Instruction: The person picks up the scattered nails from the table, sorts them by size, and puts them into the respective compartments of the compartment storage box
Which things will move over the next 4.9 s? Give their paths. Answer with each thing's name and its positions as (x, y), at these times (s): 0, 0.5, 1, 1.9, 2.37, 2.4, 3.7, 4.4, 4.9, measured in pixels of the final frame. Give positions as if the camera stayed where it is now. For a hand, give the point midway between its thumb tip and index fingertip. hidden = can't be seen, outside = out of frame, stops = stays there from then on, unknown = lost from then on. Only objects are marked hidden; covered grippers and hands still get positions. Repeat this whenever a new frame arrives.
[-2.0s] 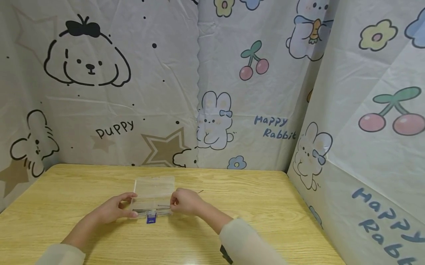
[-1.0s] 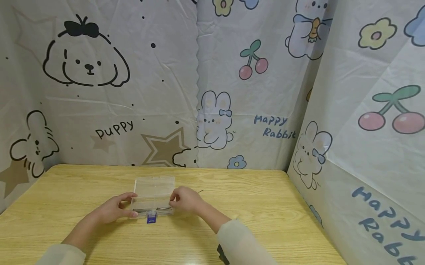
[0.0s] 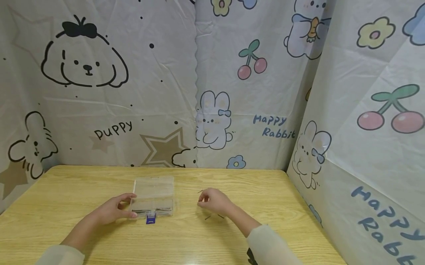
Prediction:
small metal nail: (220, 216) (220, 216) (220, 216) (220, 216) (211, 209) (210, 209) (168, 201) (158, 202) (158, 202)
right hand: (199, 202) (212, 206) (222, 213) (222, 214) (214, 207) (213, 207) (172, 199) (163, 200) (163, 200)

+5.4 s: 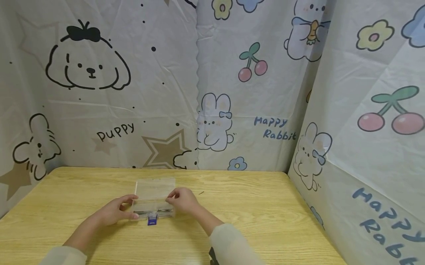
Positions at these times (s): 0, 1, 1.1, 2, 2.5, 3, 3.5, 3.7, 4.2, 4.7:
small metal nail: (209, 219) (209, 219) (209, 219) (208, 219) (208, 218) (208, 217) (207, 216) (206, 214) (202, 211) (198, 208)
right hand: (168, 198) (197, 206) (200, 208) (210, 215) (210, 216) (211, 215) (207, 212) (206, 210) (202, 208) (197, 204)

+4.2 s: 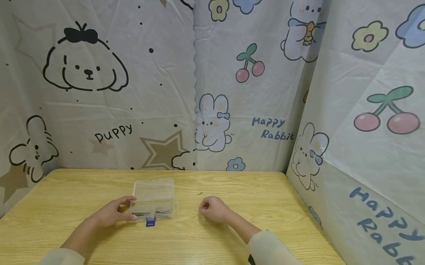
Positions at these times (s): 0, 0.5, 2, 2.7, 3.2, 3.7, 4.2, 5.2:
small metal nail: (201, 212) (196, 209) (170, 205) stops
right hand: (200, 208) (196, 205) (172, 202) (170, 201) (171, 198) (187, 190) (203, 188) (202, 191)

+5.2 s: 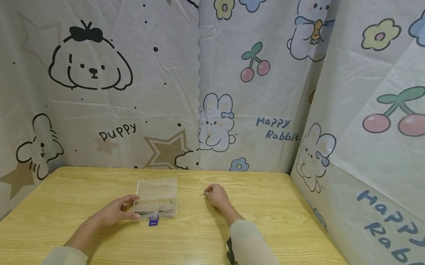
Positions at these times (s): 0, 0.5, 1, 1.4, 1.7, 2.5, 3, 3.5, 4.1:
small metal nail: (203, 194) (202, 196) (204, 195) (201, 193) (194, 192) (169, 196) (162, 200) (162, 201) (163, 204)
right hand: (205, 191) (206, 193) (208, 193) (204, 192) (198, 191) (175, 194) (168, 198) stops

